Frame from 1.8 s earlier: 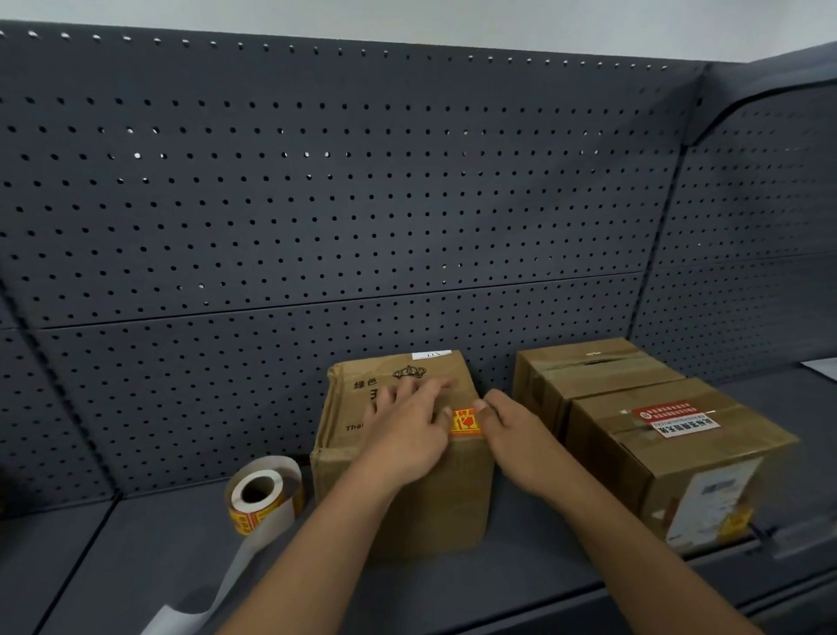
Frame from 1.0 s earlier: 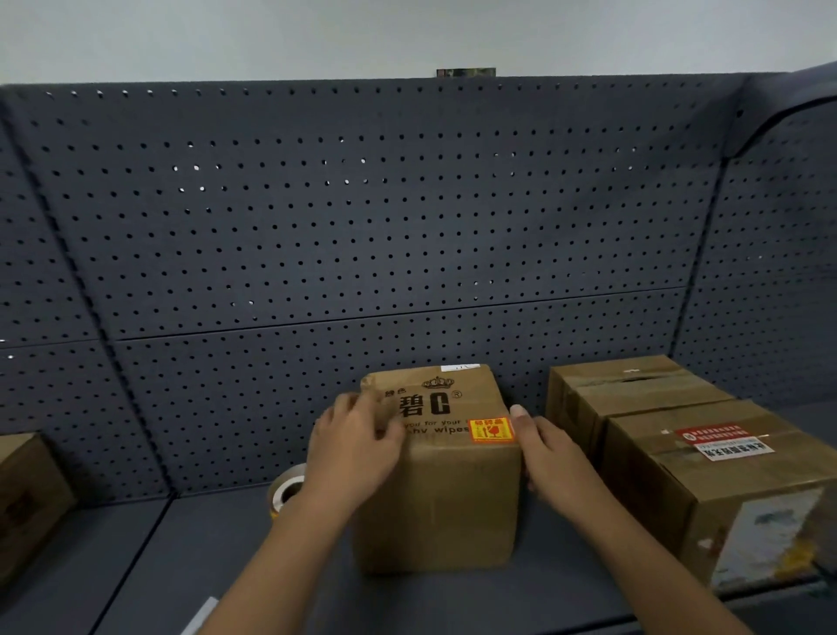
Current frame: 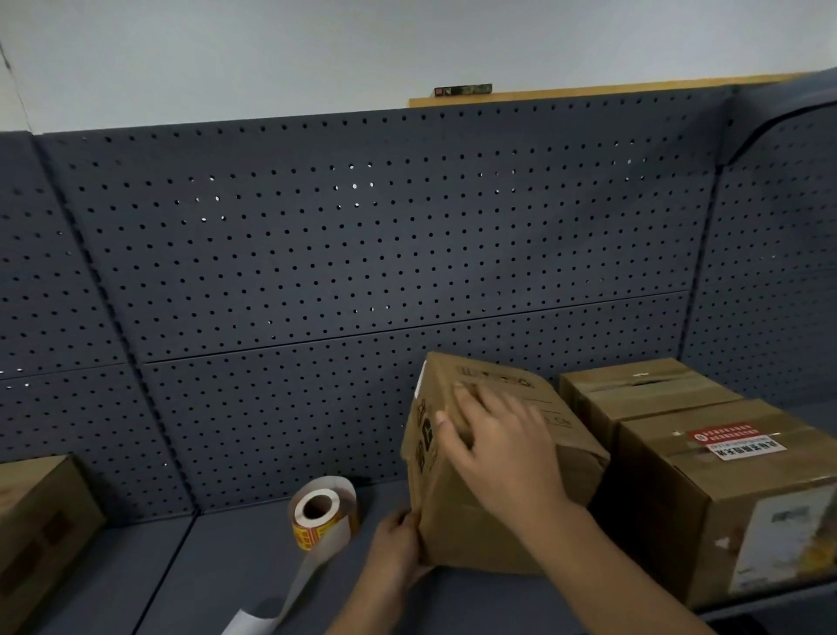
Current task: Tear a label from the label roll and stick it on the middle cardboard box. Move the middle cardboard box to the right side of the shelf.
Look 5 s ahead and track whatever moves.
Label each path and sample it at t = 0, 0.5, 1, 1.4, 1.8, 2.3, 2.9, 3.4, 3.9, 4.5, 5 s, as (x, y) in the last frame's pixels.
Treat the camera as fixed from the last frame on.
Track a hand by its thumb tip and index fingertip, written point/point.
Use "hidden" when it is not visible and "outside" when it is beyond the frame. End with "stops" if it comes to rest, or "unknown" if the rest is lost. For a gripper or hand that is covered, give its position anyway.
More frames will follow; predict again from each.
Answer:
baby wipes cardboard box: (497, 467) (476, 475) (477, 477) (475, 480) (477, 463) (479, 478) stops
roll of yellow and red labels: (319, 517) (319, 517) (319, 517) (319, 517) (319, 517) (319, 517) (312, 514) (316, 522) (302, 525) (301, 517) (297, 518)
left hand: (414, 509)/(430, 511) (384, 474)/(409, 482) (429, 418)/(400, 403) (422, 428)/(393, 412) (390, 457)/(386, 451) (377, 493)/(383, 479) (348, 522)/(361, 502) (339, 547)/(347, 512) (318, 570)/(334, 547) (324, 543)/(334, 529) (316, 546)/(327, 511)
right hand: (444, 413)/(458, 390) (370, 469)/(406, 433) (516, 419)/(541, 402) (528, 421)/(514, 418) (481, 399)/(478, 397) (401, 434)/(406, 409) (394, 455)/(405, 439) (369, 475)/(363, 464) (328, 514)/(329, 518) (329, 533)/(322, 530) (330, 541)/(321, 531)

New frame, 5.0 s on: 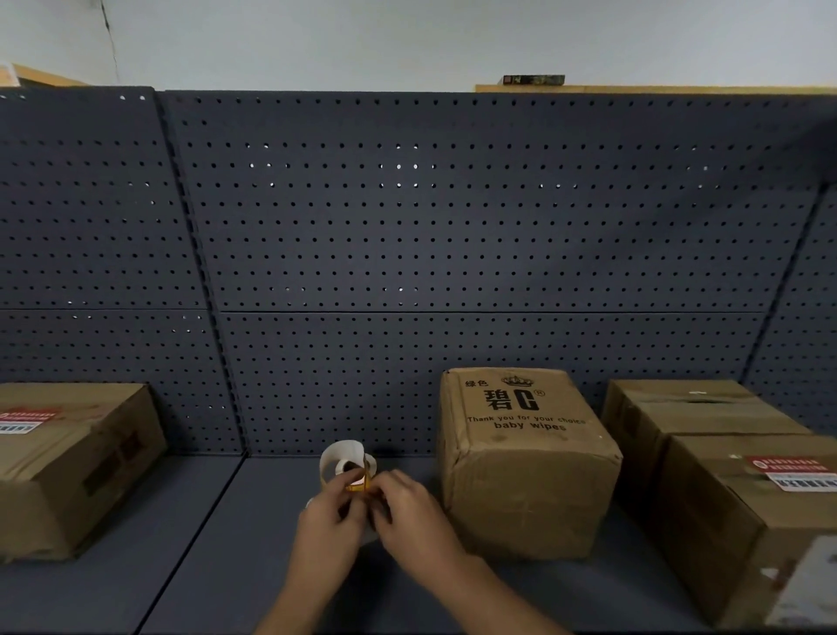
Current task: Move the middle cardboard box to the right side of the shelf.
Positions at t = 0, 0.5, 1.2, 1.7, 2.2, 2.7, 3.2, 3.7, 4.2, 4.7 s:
yellow and red fragile label: hidden hidden hidden hidden hidden hidden hidden hidden (370, 545) (386, 493)
left hand: (357, 502)/(372, 472) (366, 516)/(367, 474) (362, 497)/(374, 479) (340, 483)/(365, 489) (348, 449)/(349, 430) (364, 466)/(365, 454) (369, 524)/(361, 491) (376, 532)/(363, 535) (379, 562)/(359, 552) (349, 557)/(349, 555)
right hand: (371, 499)/(363, 489) (371, 495)/(369, 480) (382, 497)/(379, 484) (379, 497)/(378, 485) (380, 478)/(358, 451) (386, 469)/(381, 455) (372, 497)/(368, 491) (371, 537)/(370, 542) (374, 539)/(374, 546) (399, 480)/(398, 486)

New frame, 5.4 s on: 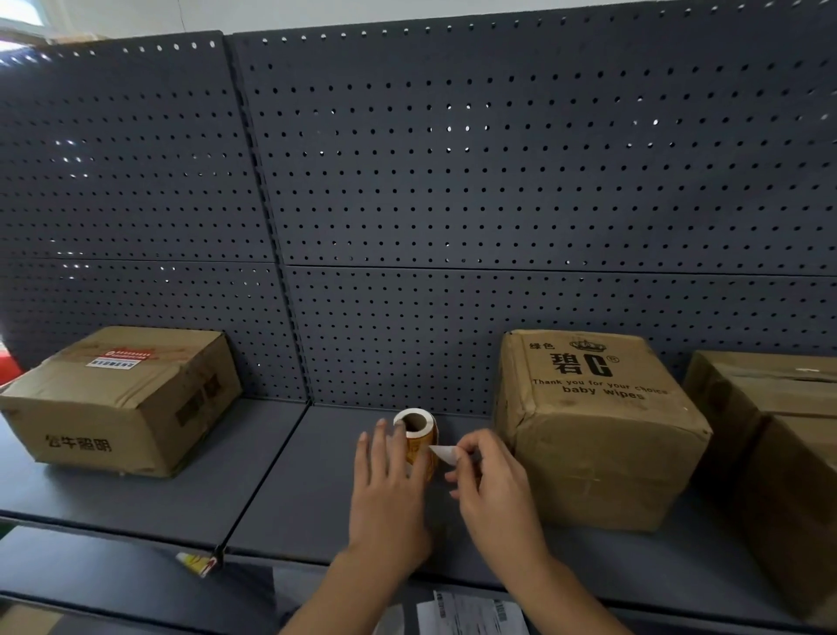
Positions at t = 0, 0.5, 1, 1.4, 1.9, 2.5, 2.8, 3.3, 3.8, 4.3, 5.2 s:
yellow and red fragile label: (445, 454) (448, 464) (445, 484) (447, 484) (468, 434) (450, 408) (470, 402) (487, 375) (571, 374) (679, 373) (677, 403)
left hand: (442, 508)/(425, 426) (370, 445)/(371, 452) (385, 534)/(377, 568) (394, 520)/(382, 542) (433, 431)/(436, 442) (439, 401)/(436, 413) (456, 395)/(452, 406) (474, 375)/(467, 377) (555, 367)/(533, 345) (666, 360)/(637, 348) (670, 393)/(658, 372)
right hand: (458, 454)/(455, 460) (463, 457)/(463, 466) (463, 470)/(467, 479) (464, 469)/(470, 480) (483, 432)/(488, 440) (476, 430)/(483, 411) (489, 396)/(491, 399) (507, 375)/(510, 351) (588, 374)/(611, 360) (692, 370)/(727, 372) (683, 397)/(700, 396)

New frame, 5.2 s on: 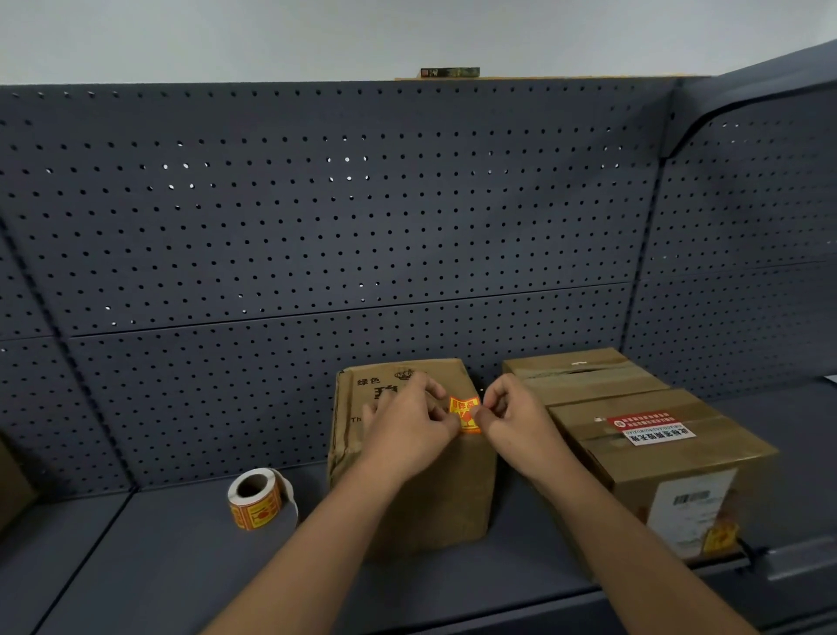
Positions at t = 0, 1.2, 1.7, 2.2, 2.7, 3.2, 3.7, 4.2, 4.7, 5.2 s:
yellow and red fragile label: (466, 415) (462, 423) (463, 424) (465, 425) (458, 424) (460, 426) (456, 421) (461, 422) (465, 434) (464, 526)
left hand: (457, 407)/(446, 390) (445, 398)/(451, 391) (450, 395)/(452, 391) (460, 407)/(453, 389) (458, 408)/(457, 388) (462, 413)/(460, 394) (393, 370)/(403, 361) (365, 389)/(342, 402) (359, 398)/(356, 397) (351, 504)/(317, 413)
right hand: (473, 408)/(483, 404) (470, 400)/(472, 418) (472, 398)/(478, 421) (473, 406)/(472, 430) (468, 401)/(474, 426) (476, 407)/(475, 432) (475, 392)/(467, 417) (456, 377)/(472, 383) (455, 384)/(447, 397) (458, 469)/(465, 432)

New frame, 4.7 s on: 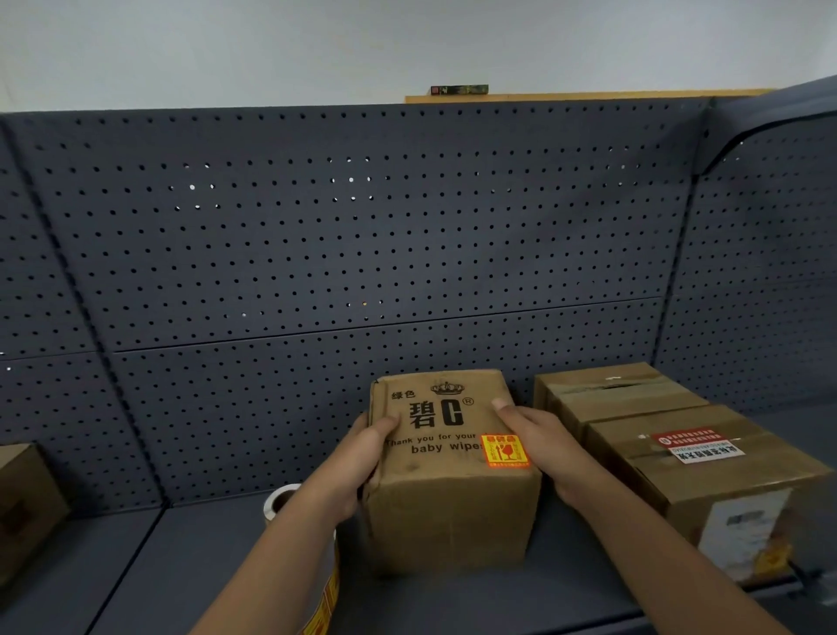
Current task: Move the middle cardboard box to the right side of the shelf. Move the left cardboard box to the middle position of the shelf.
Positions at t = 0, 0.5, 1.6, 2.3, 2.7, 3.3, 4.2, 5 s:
baby wipes cardboard box: (450, 471) (445, 484) (454, 495) (456, 493) (513, 476) (532, 474) (157, 520) (157, 520)
yellow and red fragile label: (505, 450) (509, 547) (508, 574) (514, 570) (568, 548) (581, 545) hidden hidden
left hand: (399, 414)/(393, 413) (395, 522)/(357, 428) (391, 432)/(398, 432) (390, 434)/(402, 427) (440, 420)/(446, 407) (453, 414)/(444, 404) (314, 454)/(318, 429) outside
right hand: (498, 400)/(488, 413) (503, 487)/(509, 449) (504, 416)/(487, 423) (503, 419)/(492, 412) (546, 401)/(548, 380) (551, 409)/(543, 409) (391, 451)/(383, 424) (90, 514)/(97, 488)

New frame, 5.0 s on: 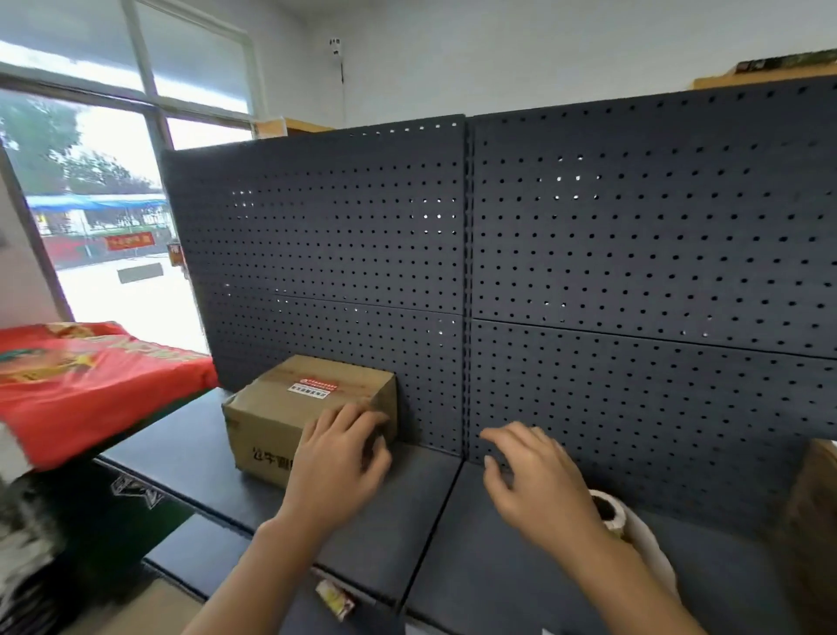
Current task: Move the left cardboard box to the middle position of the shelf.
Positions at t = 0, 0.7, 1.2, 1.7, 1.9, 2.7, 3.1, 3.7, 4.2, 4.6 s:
cardboard box with black Chinese lettering and red-white sticker: (311, 422) (316, 432) (315, 430) (363, 421) (399, 442) (456, 518) (461, 519) (470, 510) (474, 497) (477, 500)
left hand: (380, 445)/(383, 425) (249, 391)/(228, 394) (247, 390)/(244, 400) (271, 379)/(283, 391) (307, 393)/(320, 399) (382, 477)/(389, 464) (383, 482)/(391, 476) (387, 471)/(394, 465) (393, 462)/(385, 447) (400, 456)/(392, 431)
right hand: (487, 454)/(480, 432) (325, 407)/(374, 399) (339, 402)/(368, 406) (441, 385)/(434, 384) (510, 412)/(489, 407) (579, 524)/(561, 507) (569, 521)/(600, 493) (587, 514)/(574, 505) outside/(590, 631) (594, 602)/(594, 548)

